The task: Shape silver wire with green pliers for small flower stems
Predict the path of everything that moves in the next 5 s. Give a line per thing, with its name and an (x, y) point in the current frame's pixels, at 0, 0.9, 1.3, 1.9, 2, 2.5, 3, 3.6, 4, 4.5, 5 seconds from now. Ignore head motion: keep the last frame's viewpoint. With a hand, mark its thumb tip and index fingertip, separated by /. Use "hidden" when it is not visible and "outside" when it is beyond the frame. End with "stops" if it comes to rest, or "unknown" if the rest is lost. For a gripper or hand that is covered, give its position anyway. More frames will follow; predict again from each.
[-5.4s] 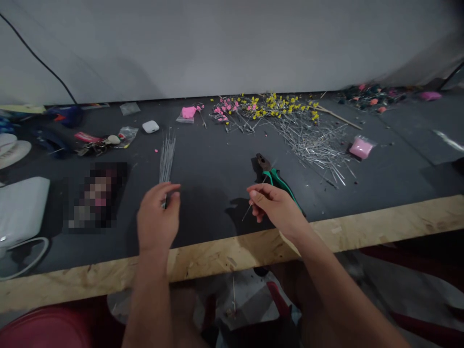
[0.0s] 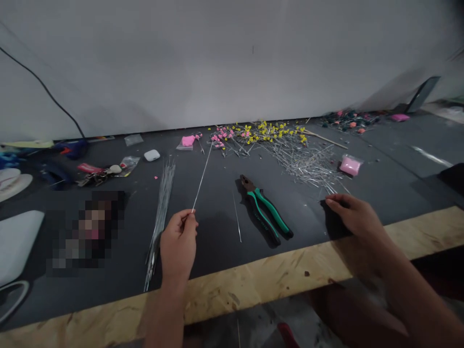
green and black pliers: (265, 208) (262, 205) (264, 200) (272, 198) (273, 197) (274, 222) (273, 224) (275, 218) (262, 226) stops
long silver wire: (202, 180) (205, 180) (214, 181) (227, 182) (226, 181) (226, 194) (236, 200) (239, 189) (227, 197) (221, 203) (221, 203)
right hand: (327, 201)/(327, 202) (263, 233)/(269, 215) (277, 219)/(273, 208) (267, 199)/(266, 197) (267, 199)/(266, 197) (279, 233)/(273, 227) (276, 239)/(268, 230) (270, 231)/(264, 221) (262, 248)/(256, 236) stops

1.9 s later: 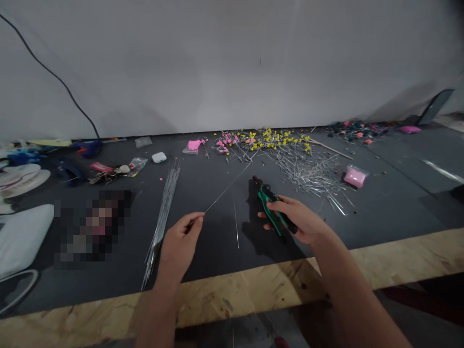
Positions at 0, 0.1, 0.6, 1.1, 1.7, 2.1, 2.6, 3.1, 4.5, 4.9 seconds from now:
green and black pliers: (271, 206) (272, 205) (271, 230) (270, 233) (272, 226) (259, 234) (260, 235) (260, 233) (268, 208) (268, 208)
long silver wire: (228, 188) (228, 187) (226, 199) (236, 206) (240, 195) (227, 203) (221, 208) (221, 208) (225, 208) (238, 213)
left hand: (201, 218)/(204, 216) (200, 218)/(203, 216) (190, 222)/(195, 219) (196, 225)/(202, 224) (183, 212)/(179, 203) (234, 204)/(233, 201) (234, 206)/(233, 205) (233, 206)/(233, 205) (236, 212)/(238, 214) (251, 227)/(253, 232)
right hand: (267, 207)/(266, 204) (267, 207)/(266, 205) (276, 242)/(271, 235) (272, 248)/(266, 238) (268, 240)/(262, 228) (259, 256)/(253, 243) (262, 258)/(253, 245) (261, 256)/(251, 245) (277, 205)/(279, 207) (274, 206)/(274, 206)

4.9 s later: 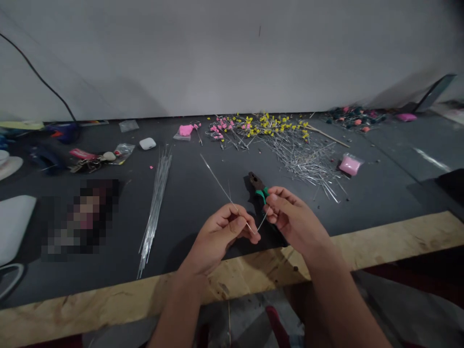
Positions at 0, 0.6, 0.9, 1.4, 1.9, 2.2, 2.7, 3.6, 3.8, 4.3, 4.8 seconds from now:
long silver wire: (233, 204) (212, 191) (205, 187) (248, 187) (238, 200) (227, 198) (219, 196) (217, 204) stops
left hand: (248, 218)/(250, 223) (238, 204)/(238, 205) (226, 198)/(225, 199) (249, 223)/(254, 226) (216, 206)/(217, 210) (206, 202)/(204, 203) (205, 201)/(202, 195) (225, 204)/(225, 203) (225, 203)/(226, 203) (222, 204)/(222, 202) (221, 202)/(221, 200)
right hand: (271, 196)/(270, 196) (259, 200)/(258, 203) (255, 200)/(255, 204) (295, 176)/(294, 170) (274, 190)/(266, 188) (266, 194)/(261, 193) (264, 193)/(260, 192) (252, 205)/(248, 202) (252, 205)/(247, 203) (252, 205)/(250, 202) (257, 201)/(256, 200)

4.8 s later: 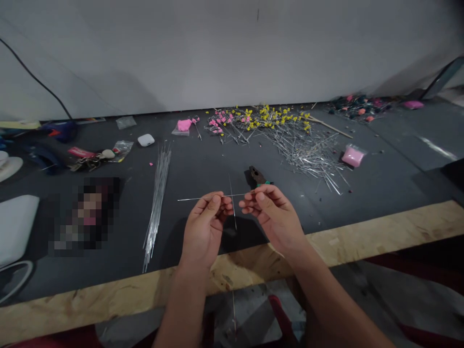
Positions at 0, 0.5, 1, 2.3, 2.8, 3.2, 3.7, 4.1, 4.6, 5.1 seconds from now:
long silver wire: (217, 197) (210, 198) (208, 202) (215, 204) (212, 204) (207, 201) (208, 197) stops
left hand: (221, 197)/(221, 195) (221, 195)/(220, 194) (230, 198)/(230, 198) (235, 213)/(235, 216) (238, 213)/(238, 215) (233, 209)/(231, 210) (234, 206)/(233, 208) stops
right hand: (257, 195)/(257, 194) (258, 193)/(254, 191) (250, 197)/(248, 194) (253, 213)/(247, 224) (249, 210)/(255, 225) (245, 204)/(247, 225) (247, 202)/(250, 228) stops

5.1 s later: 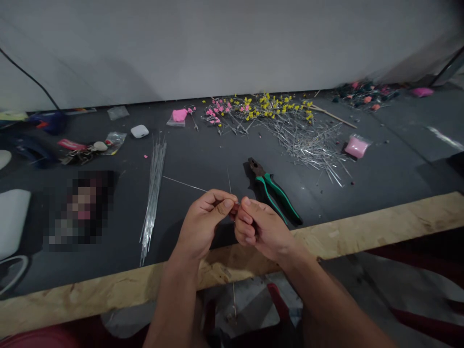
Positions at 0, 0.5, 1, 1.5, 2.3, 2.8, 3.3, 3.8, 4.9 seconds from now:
green and black pliers: (273, 190) (273, 190) (273, 190) (273, 190) (273, 190) (267, 185) (273, 217) (252, 236) (255, 243)
long silver wire: (203, 190) (198, 190) (193, 190) (193, 178) (195, 189) (179, 200) (170, 203) (166, 203) (171, 209)
left hand: (234, 201)/(233, 201) (232, 198)/(231, 199) (232, 197)/(231, 197) (238, 201)/(239, 195) (235, 201)/(234, 201) (216, 194)/(217, 195) (212, 190)/(213, 190) (207, 185)/(207, 186) (217, 190)/(218, 187)
right hand: (243, 197)/(248, 223) (245, 192)/(245, 216) (241, 195)/(242, 205) (240, 201)/(243, 208) (239, 205)/(236, 210) (264, 205)/(268, 190) (270, 221)/(265, 212) (255, 255)/(247, 236) (254, 264)/(235, 240)

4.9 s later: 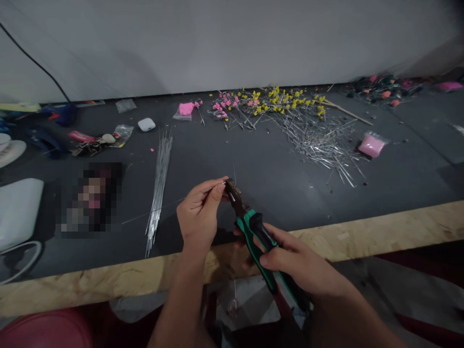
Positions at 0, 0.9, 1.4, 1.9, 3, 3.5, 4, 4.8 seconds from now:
green and black pliers: (261, 241) (257, 241) (291, 198) (307, 189) stops
long silver wire: (175, 202) (176, 203) (172, 193) (207, 172) (269, 170) (268, 168) (280, 168) (270, 162)
left hand: (222, 185)/(224, 182) (221, 184)/(223, 181) (212, 186)/(211, 189) (231, 200)/(233, 193) (244, 208)/(252, 206) (246, 210)/(251, 207) (261, 214)/(260, 212) (255, 207)/(252, 206)
right hand: (259, 262)/(239, 237) (251, 256)/(236, 238) (286, 210)/(278, 204) (308, 185)/(306, 175) (250, 201)/(251, 203) (249, 204)/(249, 205) (262, 210)/(261, 212) (260, 199)/(265, 196)

